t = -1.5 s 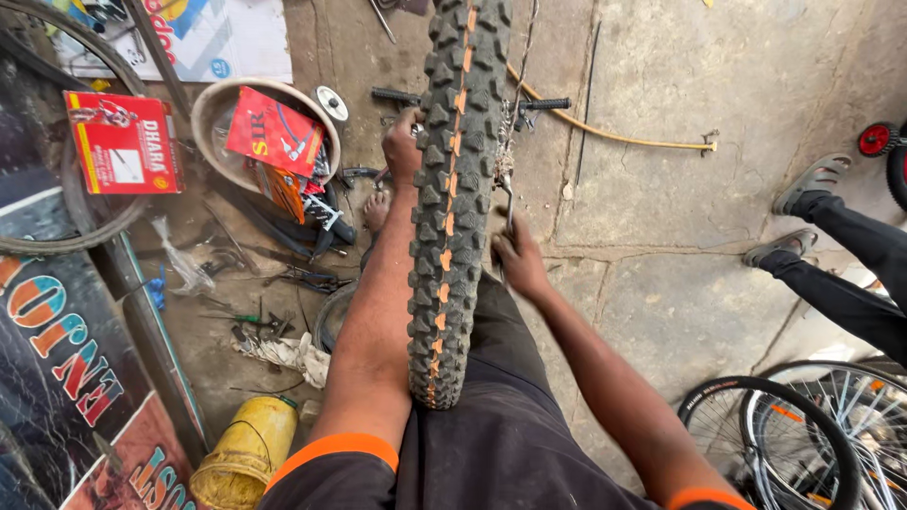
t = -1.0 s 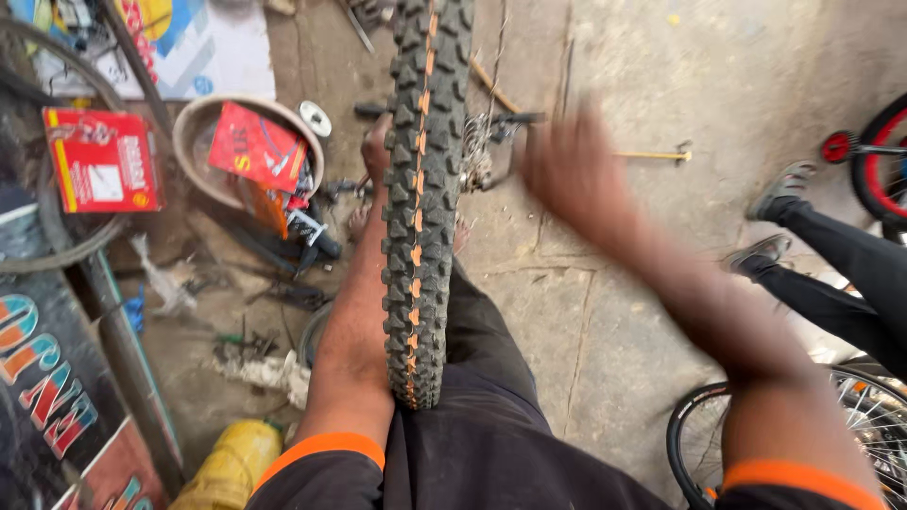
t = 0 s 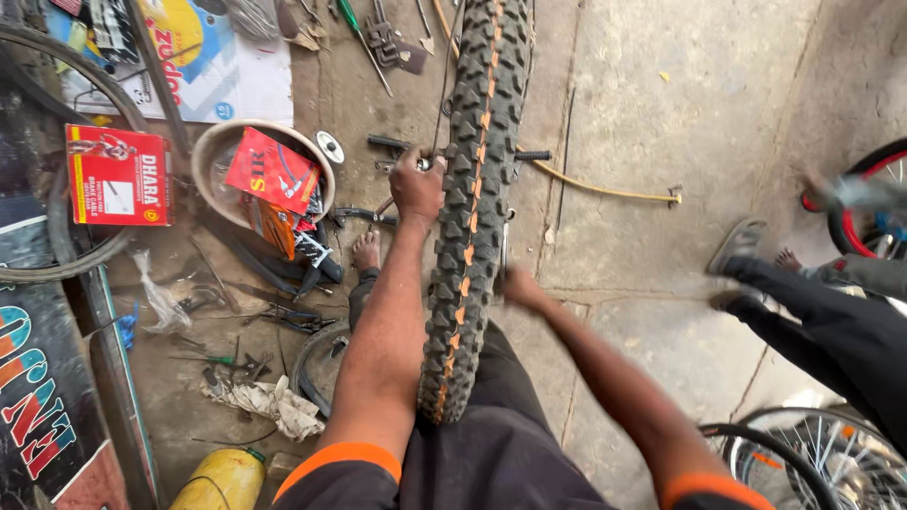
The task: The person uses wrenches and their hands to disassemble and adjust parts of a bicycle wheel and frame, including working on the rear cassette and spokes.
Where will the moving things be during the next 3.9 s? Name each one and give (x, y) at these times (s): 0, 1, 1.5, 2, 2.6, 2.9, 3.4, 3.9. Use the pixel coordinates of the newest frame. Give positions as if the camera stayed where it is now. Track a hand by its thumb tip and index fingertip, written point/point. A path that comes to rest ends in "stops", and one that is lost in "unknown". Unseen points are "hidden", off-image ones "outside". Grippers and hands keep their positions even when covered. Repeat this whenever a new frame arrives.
long steel ring spanner: (505, 255) (521, 248) (500, 233) (508, 257) (547, 182) (502, 261) (503, 246) (518, 216)
chrome ratchet wrench: (422, 163) (416, 165) (413, 166) (418, 165) (422, 167) (423, 160) (392, 183) (352, 387)
left hand: (440, 161)/(433, 156) (425, 165)/(421, 154) (414, 155)/(414, 139) (438, 162)/(424, 154) (439, 161)/(431, 156) (438, 163)/(429, 156) (413, 177)/(412, 175) (357, 348)/(363, 359)
right hand: (499, 271)/(503, 273) (516, 257)/(516, 247) (493, 242)/(492, 232) (518, 308)/(529, 314) (556, 215)/(560, 206) (480, 278)/(479, 275) (506, 241)/(502, 239) (509, 195)/(503, 205)

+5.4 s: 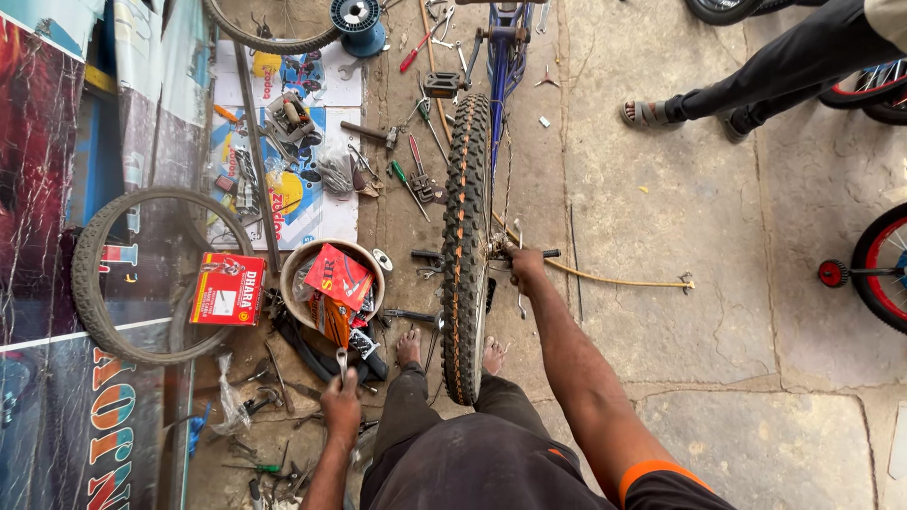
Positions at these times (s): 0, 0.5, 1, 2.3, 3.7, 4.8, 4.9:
long steel ring spanner: (520, 266) (519, 260) (521, 259) (506, 279) (505, 278) (511, 225) (510, 222)
chrome ratchet wrench: (342, 373) (445, 242) (435, 243) (435, 248) (433, 243) (404, 252) (404, 249)
left hand: (353, 365)/(360, 380) (479, 268)/(441, 256) (479, 259)/(439, 259) (476, 258)/(437, 254) (476, 258)/(436, 245) (411, 260)/(422, 276) (411, 264)/(419, 272)
right hand: (510, 247)/(508, 253) (505, 245)/(507, 251) (508, 251)/(505, 247) (505, 248)/(500, 254) (508, 254)/(505, 252) (504, 213)/(505, 229) (502, 214)/(504, 231)

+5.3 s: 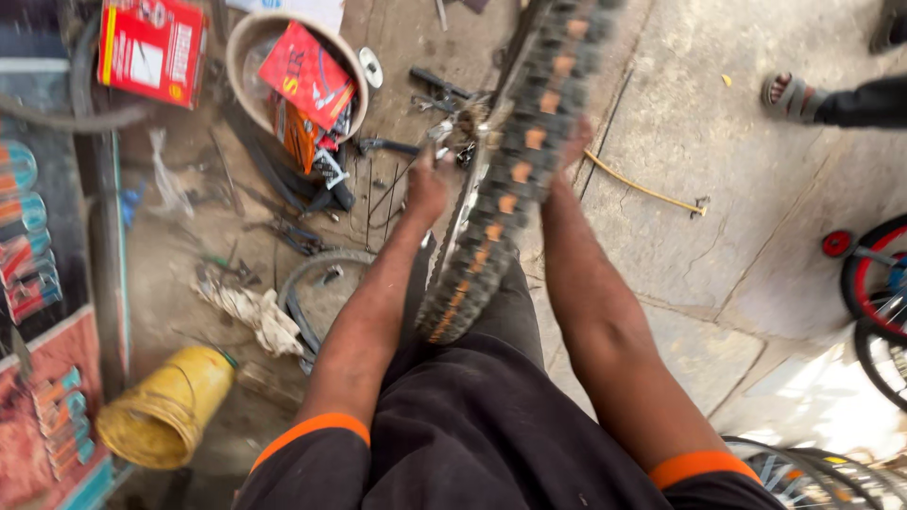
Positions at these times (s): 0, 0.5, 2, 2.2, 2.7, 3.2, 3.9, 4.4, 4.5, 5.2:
chrome ratchet wrench: (438, 142) (457, 132) (469, 12) (456, 33) (466, 51) (478, 88) (440, 197) (448, 71) (451, 59) (439, 162)
left hand: (452, 154)/(441, 144) (455, 138)/(458, 127) (477, 15)/(479, 50) (471, 27)/(470, 64) outside outside (424, 209)/(418, 207) (460, 37)/(455, 41) outside (432, 196)/(424, 163)
right hand: (560, 99)/(557, 108) (572, 101)/(586, 112) (569, 97)/(564, 116) (563, 97)/(560, 117) (564, 101)/(561, 121) (564, 117)/(576, 112) (565, 107)/(563, 120) (565, 118)/(569, 108) (568, 108)/(571, 115) (553, 104)/(546, 106)

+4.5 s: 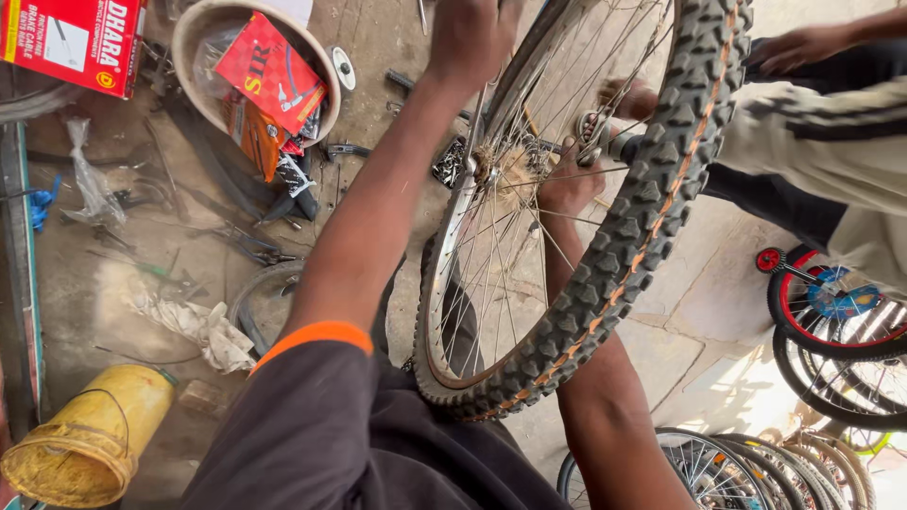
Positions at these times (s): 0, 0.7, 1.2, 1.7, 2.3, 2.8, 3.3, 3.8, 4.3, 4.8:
long steel ring spanner: (585, 157) (572, 155) (562, 154) (567, 153) (568, 153) (598, 211) (585, 364) (613, 378) (540, 406) (533, 407)
chrome ratchet wrench: (479, 106) (452, 210) (445, 125) (393, 160) (429, 150) (436, 145) (444, 140) (453, 134) (470, 134) (463, 127)
left hand: (516, 11)/(511, 2) (448, 251)/(431, 206) (462, 134)/(464, 116) (424, 176)/(422, 172) (443, 159)/(432, 155) (458, 149)/(445, 159) (445, 132)/(430, 138) (471, 145)/(453, 151) (479, 137)/(463, 138) (473, 135)/(461, 142)
right hand: (573, 144)/(573, 150) (560, 142)/(550, 141) (558, 134)/(557, 145) (557, 138)/(554, 154) (561, 136)/(554, 156) (596, 186)/(570, 187) (588, 322)/(572, 333) (610, 355)/(587, 334) (476, 397)/(504, 347) (470, 410)/(498, 361)

